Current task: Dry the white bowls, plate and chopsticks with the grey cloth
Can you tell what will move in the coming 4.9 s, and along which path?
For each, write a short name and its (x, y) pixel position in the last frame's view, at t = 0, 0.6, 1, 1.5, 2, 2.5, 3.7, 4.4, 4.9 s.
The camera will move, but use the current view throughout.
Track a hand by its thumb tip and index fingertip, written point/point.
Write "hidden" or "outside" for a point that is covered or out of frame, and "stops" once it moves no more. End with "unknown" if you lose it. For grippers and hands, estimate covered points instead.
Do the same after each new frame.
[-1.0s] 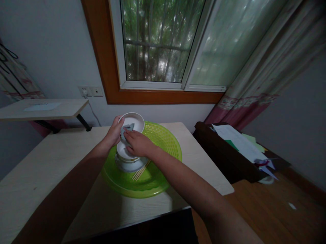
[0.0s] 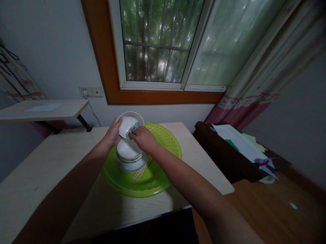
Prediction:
white bowl with red pattern: (130, 125) (129, 127) (131, 126) (135, 126) (127, 122) (130, 124) (136, 125) (132, 124) (137, 125)
grey cloth: (133, 129) (136, 125) (134, 130) (129, 131) (135, 126) (145, 126) (143, 120) (141, 122) (146, 124)
left hand: (124, 117)/(124, 118) (126, 119)/(127, 118) (126, 119)/(126, 119) (127, 119)/(127, 121) (119, 115)/(120, 116) (122, 117)/(123, 117) (127, 131)/(133, 119) (123, 129)/(130, 118) (125, 131)/(133, 118)
right hand: (132, 139)/(132, 137) (134, 138)/(134, 138) (132, 140)/(130, 138) (129, 145)/(124, 135) (135, 136)/(135, 134) (140, 125)/(141, 124) (146, 126)/(141, 117) (141, 126)/(140, 118) (146, 129)/(142, 120)

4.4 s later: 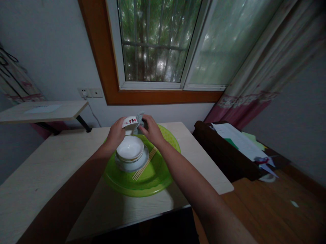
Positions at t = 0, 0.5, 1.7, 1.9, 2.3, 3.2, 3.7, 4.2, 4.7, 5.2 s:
white bowl with red pattern: (131, 124) (136, 125) stops
grey cloth: (141, 122) (145, 123) (148, 122) (150, 122) (149, 123) (150, 124) (145, 122) (150, 123) (146, 123) (150, 124)
left hand: (123, 130)/(129, 118) (125, 131)/(132, 119) (126, 128)/(130, 115) (130, 125)/(130, 119) (126, 131)/(130, 125) (130, 127)/(131, 123) (126, 129)/(131, 121) (130, 127)/(130, 121) (126, 129)/(131, 120) (129, 127)/(130, 121)
right hand: (140, 126)/(139, 118) (145, 129)/(141, 120) (147, 127)/(143, 120) (147, 125)/(144, 122) (147, 128)/(144, 120) (147, 125)/(145, 121) (148, 129)/(144, 118) (146, 125)/(145, 120) (148, 129)/(143, 119) (146, 125)/(145, 121)

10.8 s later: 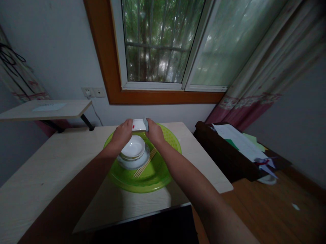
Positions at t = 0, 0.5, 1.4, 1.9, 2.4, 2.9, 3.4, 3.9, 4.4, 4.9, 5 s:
left hand: (128, 128)/(132, 124) (131, 126)/(130, 118) (129, 128)/(132, 119) (128, 130)/(132, 125) (129, 127)/(132, 118) (128, 128)/(132, 124) (129, 127)/(133, 121) (128, 129)/(132, 125) (129, 128)/(133, 121) (129, 129)/(132, 125) (128, 129)/(131, 125)

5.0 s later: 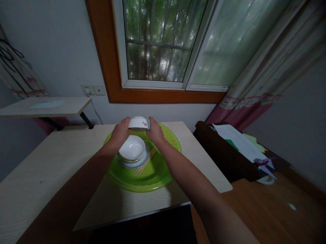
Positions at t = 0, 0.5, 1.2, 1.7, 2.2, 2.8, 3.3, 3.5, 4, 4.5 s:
grey cloth: (148, 123) (151, 122) (149, 122) (150, 124) (150, 123) (150, 124) (151, 123) (151, 123) (145, 123) (141, 123)
left hand: (128, 127)/(131, 124) (131, 126)/(133, 121) (130, 125)/(133, 117) (132, 125)/(132, 118) (129, 125)/(133, 115) (131, 123)/(133, 116) (132, 122)/(131, 116) (136, 123)/(134, 126) (134, 118)/(137, 120) (135, 119)/(137, 119)
right hand: (149, 129)/(146, 120) (149, 126)/(147, 120) (149, 126)/(148, 120) (148, 123)/(147, 124) (150, 126)/(148, 119) (148, 125)/(147, 123) (151, 125)/(148, 121) (151, 126)/(149, 121) (145, 127)/(144, 118) (142, 125)/(140, 116)

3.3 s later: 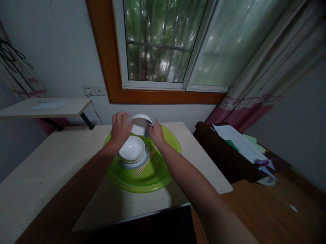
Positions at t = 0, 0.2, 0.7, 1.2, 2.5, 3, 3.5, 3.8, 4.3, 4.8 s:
white bowl with red pattern: (141, 124) (142, 124) (136, 124) stops
grey cloth: (151, 123) (151, 123) (145, 124) (141, 123) (151, 121) (139, 123) (139, 124) (145, 123) (145, 124) (139, 123)
left hand: (132, 122)/(131, 117) (136, 123)/(134, 127) (134, 119)/(137, 120) (135, 120)/(137, 120) (131, 123)/(133, 119) stops
right hand: (151, 125)/(148, 122) (151, 126)/(149, 121) (145, 127)/(144, 118) (142, 125)/(140, 117) (150, 121)/(148, 117) (141, 128)/(135, 123) (141, 127)/(136, 121) (145, 122)/(144, 121) (147, 123)/(144, 121) (142, 125)/(139, 124)

